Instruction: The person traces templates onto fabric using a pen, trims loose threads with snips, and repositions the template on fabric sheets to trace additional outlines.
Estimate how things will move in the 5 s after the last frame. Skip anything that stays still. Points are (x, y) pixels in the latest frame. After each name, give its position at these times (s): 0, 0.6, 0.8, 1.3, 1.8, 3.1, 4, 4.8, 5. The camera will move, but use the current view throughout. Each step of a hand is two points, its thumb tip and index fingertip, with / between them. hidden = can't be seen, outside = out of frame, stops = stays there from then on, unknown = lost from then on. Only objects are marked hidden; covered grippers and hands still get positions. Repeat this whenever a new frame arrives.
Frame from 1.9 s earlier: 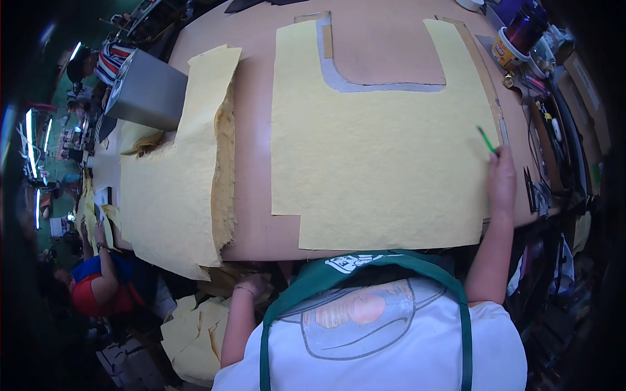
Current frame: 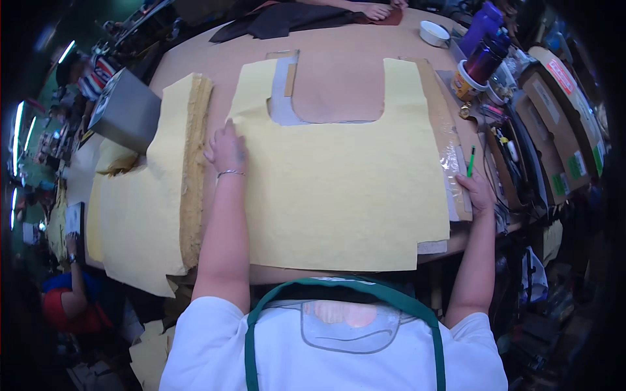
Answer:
green pen: (471, 164) (585, 231) (580, 245) (564, 262) (564, 274) (568, 313) (572, 334) hidden hidden
grey cardboard template: (445, 166) (507, 148) (506, 135) (508, 148) (513, 139) (522, 190) (519, 165) (514, 155) (512, 151)
yellow U-cut fabric sheet: (337, 191) (336, 187) (336, 189) (338, 194) (366, 199) (330, 179) (377, 204) (338, 184) (340, 185)
left hand: (249, 144)/(232, 124) (285, 169)/(262, 148) unknown
right hand: (456, 173)/(454, 164) (575, 216)/(582, 203) (567, 226)/(575, 218) (555, 240)/(564, 235) (556, 253)/(567, 249) (568, 293)/(573, 288) (572, 315)/(583, 310) (577, 313)/(583, 306) (582, 301)/(585, 298)

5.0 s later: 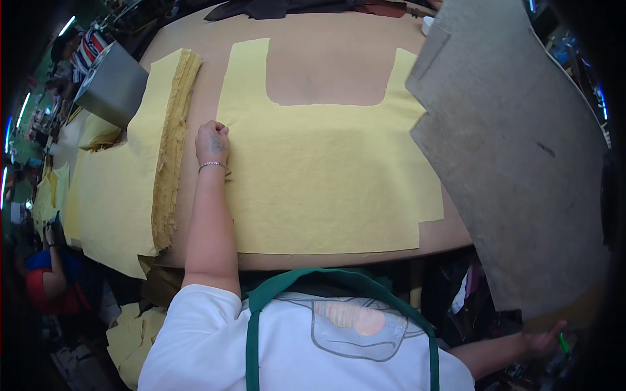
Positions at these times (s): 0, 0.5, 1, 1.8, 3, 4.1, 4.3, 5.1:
green pen: (563, 342) (562, 352) (558, 357) (546, 365) outside (554, 363) (547, 295) (432, 170)
grey cardboard template: (514, 156) (526, 156) (533, 170) (524, 191) (537, 217) (481, 183) (396, 185) (326, 179)
yellow U-cut fabric sheet: (323, 174) (323, 170) (317, 154) (320, 178) (324, 108) stops
left hand: (226, 130)/(219, 130) (226, 135)/(217, 131) (336, 217)/(345, 177) (367, 263)/(389, 233) (393, 125)/(383, 102) (257, 167)/(244, 136) (206, 130)/(232, 114) (230, 154)/(211, 136)
right hand: (566, 325)/(570, 322) (564, 335)/(570, 326) (562, 340)/(569, 333) (551, 346)/(559, 342) (540, 378)/(545, 375) (549, 353)/(562, 329) (529, 284)/(537, 262) (426, 179)/(436, 178)

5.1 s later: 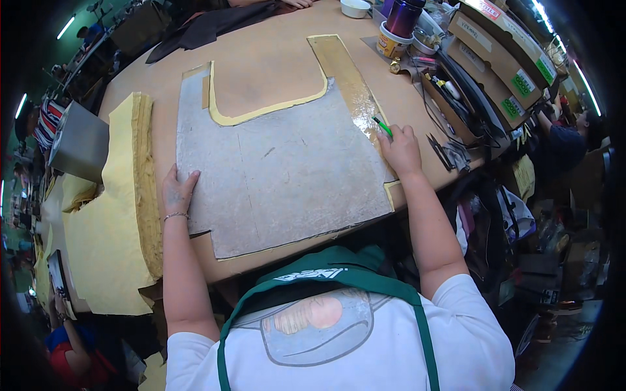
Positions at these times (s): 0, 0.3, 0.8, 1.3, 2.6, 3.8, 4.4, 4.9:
green pen: (383, 127) (383, 129) (385, 129) (388, 126) (384, 113) (392, 111) stops
grey cardboard template: (289, 166) (282, 168) (281, 167) (281, 169) (278, 160) stops
left hand: (198, 173)/(178, 164) (201, 172)/(178, 164) (201, 171)/(175, 160) (195, 175)/(171, 170) (189, 182)/(176, 171) (202, 189)/(181, 174) (203, 189)/(182, 173) (204, 188)/(190, 177)
right hand: (380, 136)/(390, 134) (382, 137)/(391, 132) (383, 137)/(391, 132) (385, 134)/(395, 127) (376, 129)/(385, 119) (385, 124)/(388, 117) (387, 123)/(390, 116) (388, 125)/(395, 114)

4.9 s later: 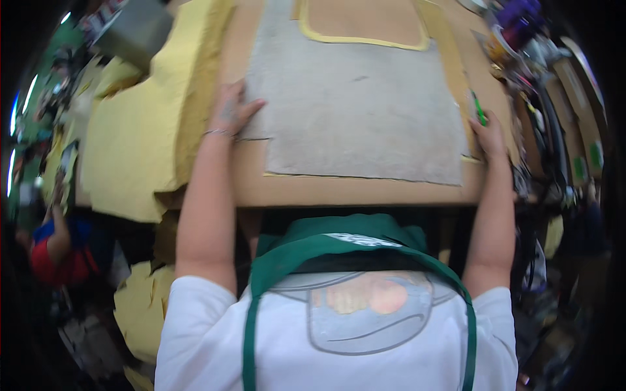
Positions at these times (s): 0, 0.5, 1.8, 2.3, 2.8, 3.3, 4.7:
grey cardboard template: (359, 103) (359, 106) (357, 103) (357, 106) (361, 116) stops
left hand: (265, 104)/(252, 89) (253, 104)/(237, 82) (258, 106)/(241, 82) (260, 112)/(252, 92) (258, 112)/(252, 90) unknown
right hand: (471, 119)/(479, 112) (462, 117)/(472, 111) (465, 118)/(472, 114) (468, 122)/(474, 117) (471, 123)/(476, 122) (470, 123)/(477, 125) (471, 123)/(478, 128)

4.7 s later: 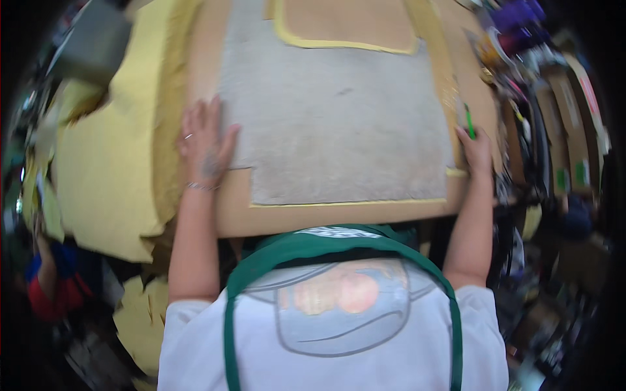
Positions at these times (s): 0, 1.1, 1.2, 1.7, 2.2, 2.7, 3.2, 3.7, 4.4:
right hand: (457, 128)/(464, 133) (451, 128)/(460, 132) (451, 129)/(459, 132) (451, 132)/(460, 135) (450, 135)/(460, 138) (453, 132)/(457, 129) (454, 136)/(460, 129) (451, 140)/(460, 131) (451, 144)/(460, 135)

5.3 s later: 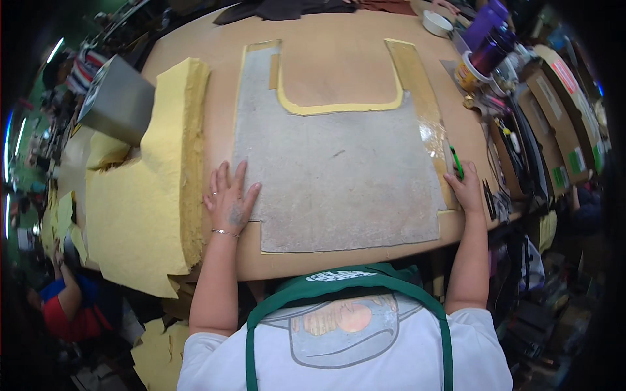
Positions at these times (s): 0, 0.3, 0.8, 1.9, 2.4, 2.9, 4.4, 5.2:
green pen: (457, 163) (450, 154) (450, 155) (453, 159) (458, 159) (460, 157) (351, 217) (317, 241)
right hand: (446, 177)/(454, 165) (439, 170)/(447, 159) (441, 170)/(448, 161) (442, 172)/(450, 163) (446, 172)/(453, 162) (449, 169)/(454, 160) (337, 221)/(333, 221) (301, 247)/(306, 243)

